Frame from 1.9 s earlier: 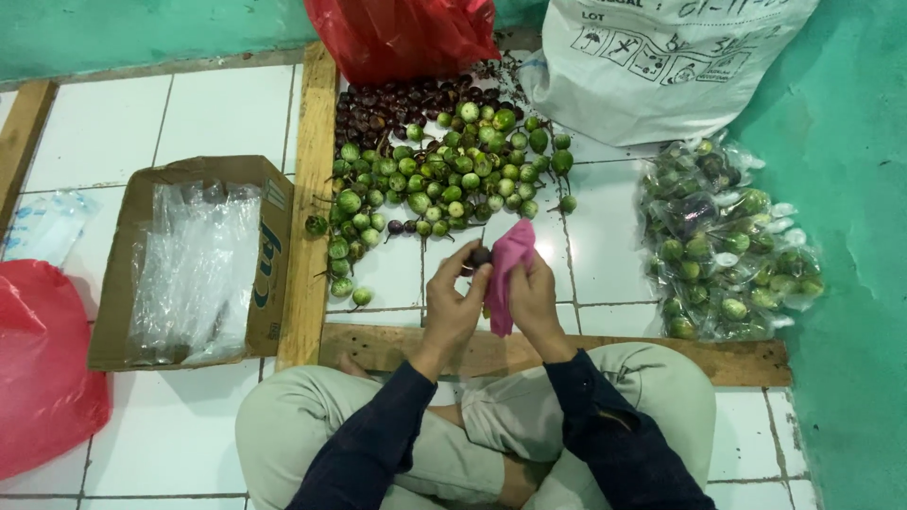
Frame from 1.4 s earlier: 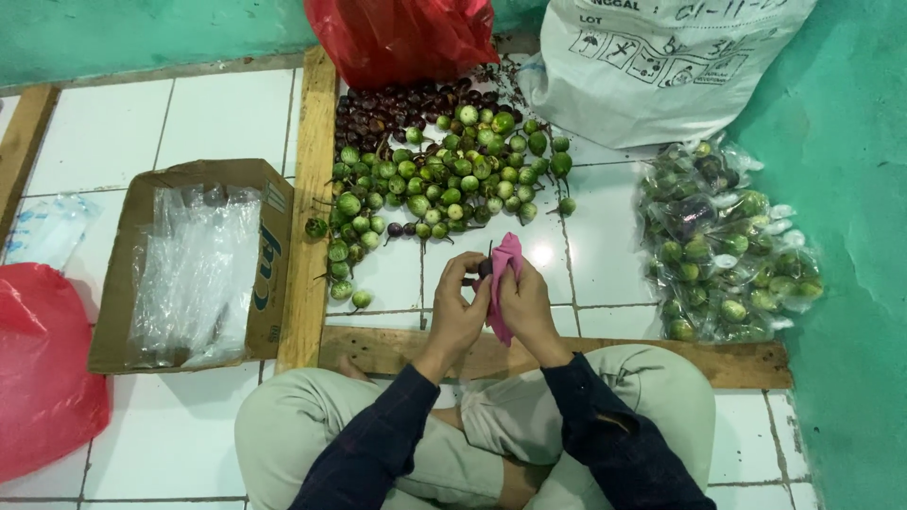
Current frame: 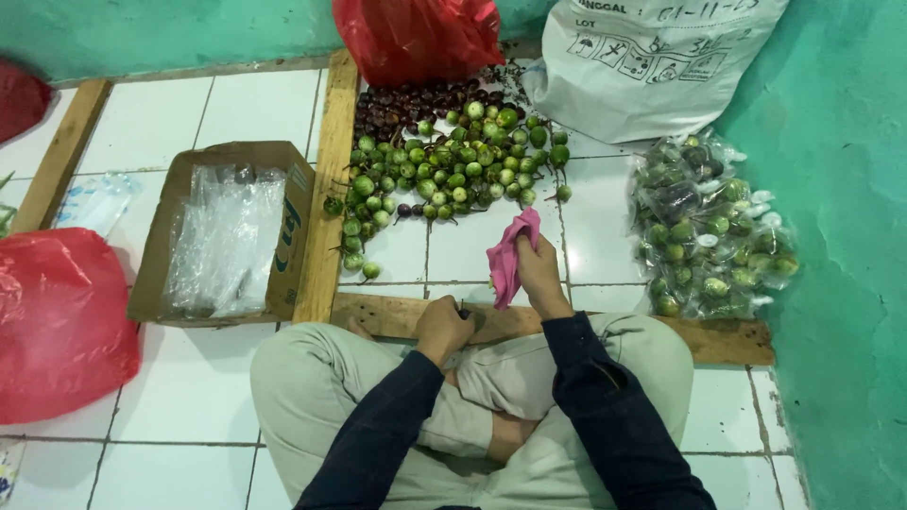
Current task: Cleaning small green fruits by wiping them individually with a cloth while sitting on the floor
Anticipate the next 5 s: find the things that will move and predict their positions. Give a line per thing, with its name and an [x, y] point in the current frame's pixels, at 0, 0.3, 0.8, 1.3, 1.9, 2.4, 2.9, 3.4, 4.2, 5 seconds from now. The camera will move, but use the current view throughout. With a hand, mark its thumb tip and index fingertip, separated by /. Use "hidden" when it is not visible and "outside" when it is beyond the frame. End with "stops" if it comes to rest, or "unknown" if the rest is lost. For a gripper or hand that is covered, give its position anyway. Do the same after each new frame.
pink cloth: [510, 255] [500, 253] [449, 239] [460, 241] [475, 250] [478, 245] [497, 235] [459, 229] [487, 242] [485, 237]
small dark purple fruit: [404, 210] [404, 210] hidden hidden [456, 253] [442, 225] [471, 240] stops
left hand: [465, 319]/[457, 318] [463, 293]/[445, 289] [409, 222]/[403, 204] [412, 226]/[409, 217] [470, 265]/[459, 222] [445, 230]/[436, 221] [479, 251]/[470, 226] [455, 250]/[457, 248] [475, 257]/[462, 231] [465, 243]/[467, 232]
right hand: [520, 241]/[512, 244] [521, 230]/[500, 233] [479, 217]/[455, 223] [470, 236]/[471, 243] [470, 233]/[472, 256] [512, 224]/[482, 225] [492, 227]/[481, 243] [459, 240]/[458, 232] [469, 233]/[468, 232] [495, 218]/[476, 238]

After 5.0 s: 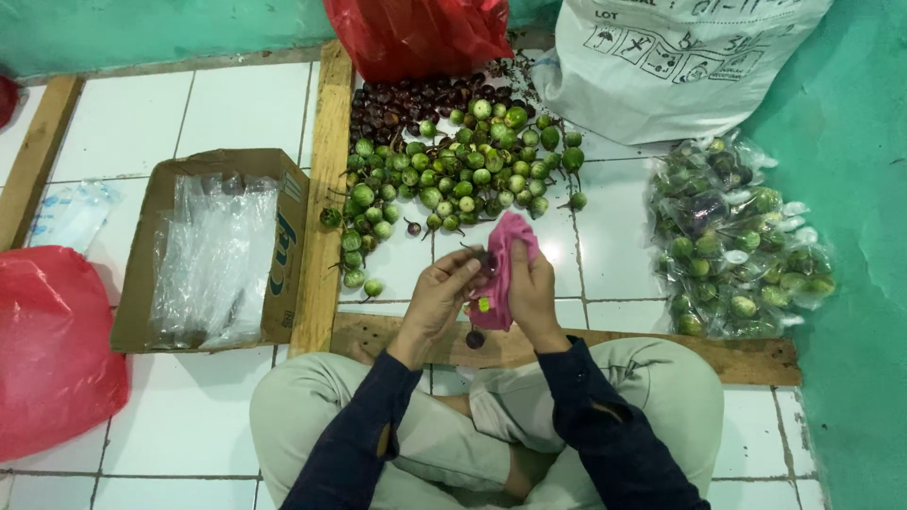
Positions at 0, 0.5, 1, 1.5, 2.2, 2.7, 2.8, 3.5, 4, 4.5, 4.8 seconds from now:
pink cloth: [503, 265] [499, 288] [529, 272] [542, 271] [518, 270] [490, 261] [485, 254] [451, 214] [449, 214] [503, 214] [491, 274]
small dark purple fruit: [485, 261] [479, 260] [450, 306] hidden hidden [445, 339] stops
small dark purple fruit: hidden hidden hidden hidden hidden hidden hidden hidden [374, 176] [470, 224] [463, 280]
left hand: [479, 266]/[479, 253] [488, 266]/[481, 250] [456, 314]/[450, 306] [457, 341]/[447, 335] [463, 324]/[448, 334] [434, 271]/[418, 272] [425, 256]/[411, 256] [375, 185]/[367, 166] [380, 182]/[367, 172] [479, 224]/[476, 206] [486, 282]/[474, 242]
right hand: [515, 244]/[493, 265] [497, 262]/[490, 279] [511, 269]/[520, 255] [570, 258]/[560, 247] [525, 283]/[525, 259] [500, 256]/[493, 249] [495, 249]/[488, 241] [451, 209]/[454, 204] [450, 203]/[456, 198] [503, 200]/[485, 216] [486, 270]/[486, 281]

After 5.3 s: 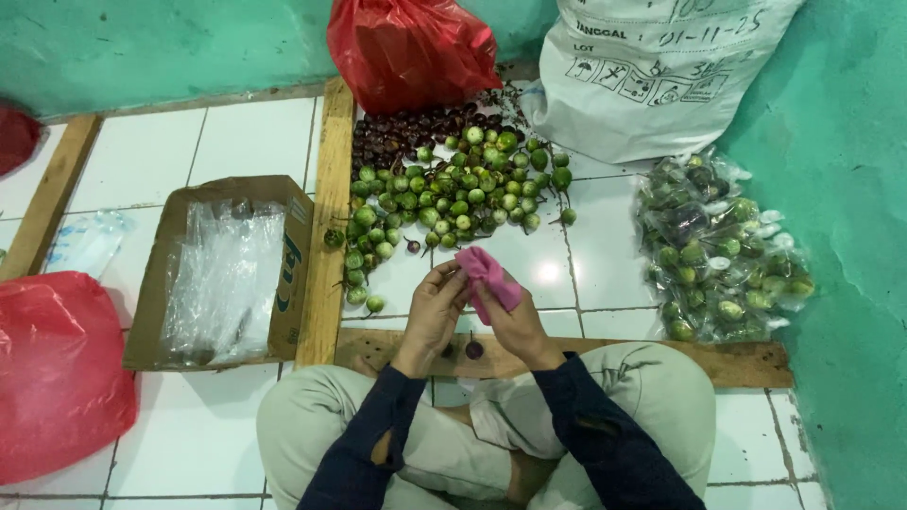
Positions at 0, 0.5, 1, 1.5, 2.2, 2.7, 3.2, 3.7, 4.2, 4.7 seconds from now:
pink cloth: [488, 279] [503, 273] [511, 268] [507, 277] [464, 295] [498, 275] [496, 279] [512, 269] [512, 285] [483, 280]
small dark purple fruit: [469, 279] [477, 272] [487, 266] [488, 269] [451, 254] [483, 264] [479, 265] [479, 266] [481, 281] [476, 275]
left hand: [464, 271]/[463, 261] [475, 278]/[477, 261] [484, 274]/[483, 258] [482, 275]/[482, 266] [443, 257]/[440, 249] [487, 279]/[480, 254] [482, 276]/[474, 258] [480, 273]/[474, 254] [489, 290]/[486, 273] [467, 279]/[473, 274]
right hand: [484, 273]/[482, 287] [490, 268]/[486, 276] [506, 246]/[491, 268] [499, 265]/[486, 279] [458, 305]/[450, 280] [482, 266]/[477, 279] [487, 273]/[487, 288] [494, 262]/[491, 259] [482, 270]/[493, 266] [465, 285]/[471, 258]

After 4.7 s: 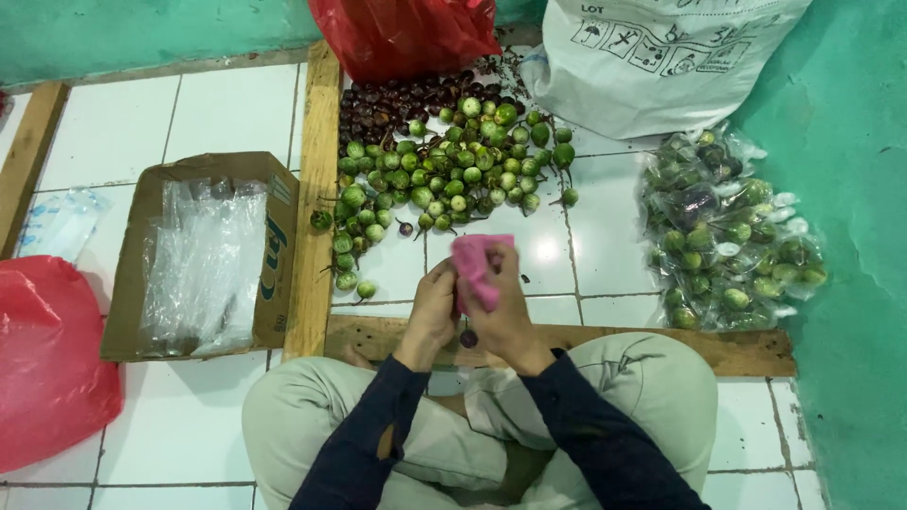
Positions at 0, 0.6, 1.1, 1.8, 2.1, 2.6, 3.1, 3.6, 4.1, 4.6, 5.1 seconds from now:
pink cloth: [478, 269] [490, 264] [511, 265] [512, 288] [523, 322] stops
small dark purple fruit: [471, 263] [465, 255] [438, 291] [452, 342] [455, 338] hidden hidden hidden hidden [452, 340] [452, 340]
small clear plastic bag: hidden hidden hidden hidden hidden hidden hidden hidden [197, 263] [264, 244] [409, 224]
left hand: [462, 265]/[468, 260] [455, 260]/[466, 258] [461, 295]/[454, 292] [455, 344]/[442, 339] [460, 345]/[444, 336] [450, 344]/[436, 335] [279, 328]/[280, 318] [180, 285]/[151, 269] [178, 283]/[171, 266] [271, 233]/[282, 228] [452, 258]/[449, 239]
right hand: [459, 277]/[465, 247] [483, 259]/[476, 245] [513, 252]/[506, 243] [513, 280]/[500, 262] [511, 373]/[505, 353] [466, 339]/[460, 318] [283, 318]/[281, 310] [205, 287]/[198, 270] [193, 257]/[201, 232] [295, 237]/[289, 243] [458, 268]/[449, 239]

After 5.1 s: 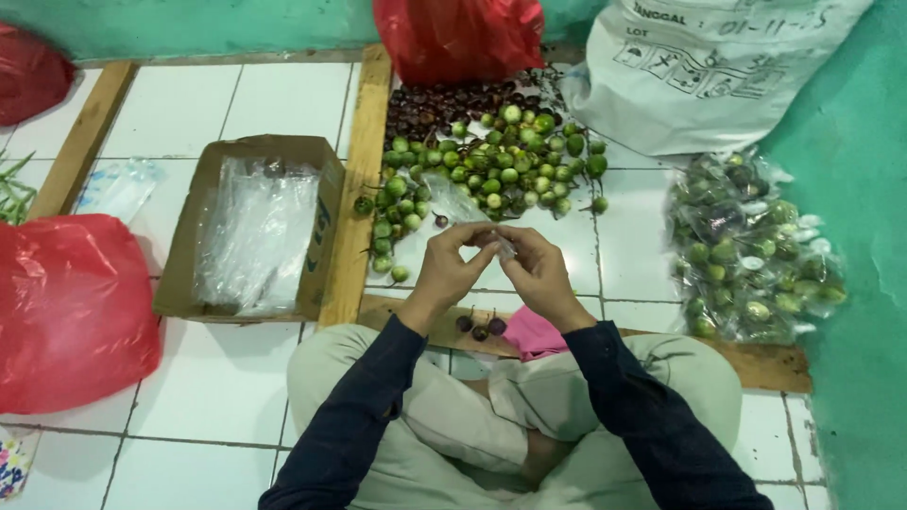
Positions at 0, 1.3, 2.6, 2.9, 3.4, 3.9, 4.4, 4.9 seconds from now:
small clear plastic bag: [462, 210] [473, 214] [510, 246] [515, 247] [498, 265] [508, 267] [504, 270] [509, 253]
left hand: [500, 243]/[498, 226] [505, 257]/[503, 249] [494, 255]/[490, 242] [498, 265]/[503, 254] [487, 253]/[490, 263] [506, 287]/[503, 258] [491, 254]/[492, 267] [485, 271]/[489, 257]
right hand: [502, 256]/[496, 227] [515, 262]/[505, 245] [508, 267]/[500, 261] [530, 253]/[524, 247] [508, 279]/[500, 279] [520, 281]/[519, 250] [519, 258]/[511, 255] [532, 265]/[532, 253]

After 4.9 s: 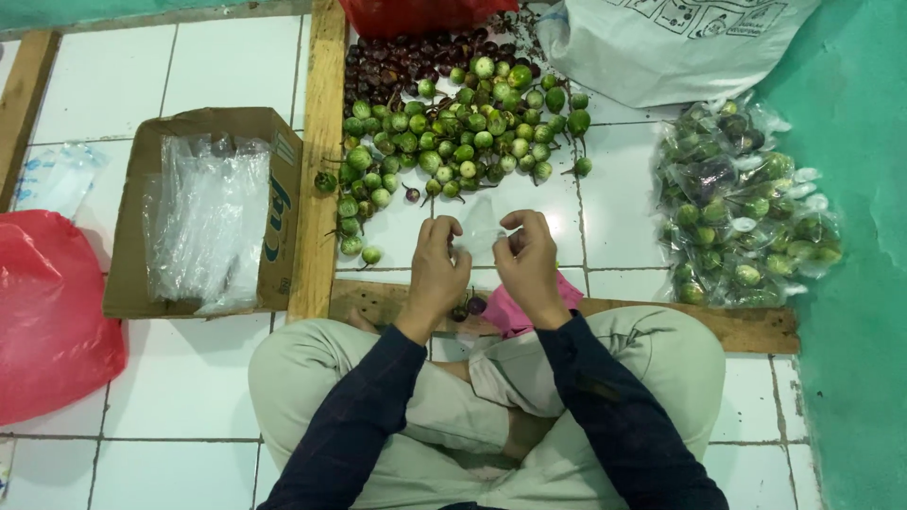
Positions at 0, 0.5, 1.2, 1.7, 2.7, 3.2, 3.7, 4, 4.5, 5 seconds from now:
small dark purple fruit: [476, 305] [475, 305] [492, 249] [484, 243] hidden hidden hidden hidden hidden [476, 265]
small dark purple fruit: [459, 312] [459, 312] [459, 312] [459, 312] [459, 312] [458, 313] [473, 255] [474, 237] [471, 249] [468, 261]
small clear plastic bag: [480, 229] [461, 224] [471, 226] [478, 238] [477, 242] [464, 240] [462, 239] [468, 249] [485, 253] [470, 248]
left hand: [456, 250]/[459, 235] [437, 228]/[433, 222] [458, 232]/[451, 225] [475, 253]/[472, 235] [457, 236]/[463, 229] [443, 230]/[449, 231] [444, 233]/[449, 233] [459, 238]/[464, 236] [471, 244]/[474, 242] [443, 230]/[448, 227]
right hand: [506, 241]/[506, 228] [480, 324]/[478, 302] [491, 252]/[487, 239] [479, 247]/[486, 237] [491, 237]/[496, 225] [459, 330]/[462, 306] [472, 266]/[467, 250] [471, 238]/[470, 232] [483, 256]/[505, 258] [439, 320]/[445, 299]

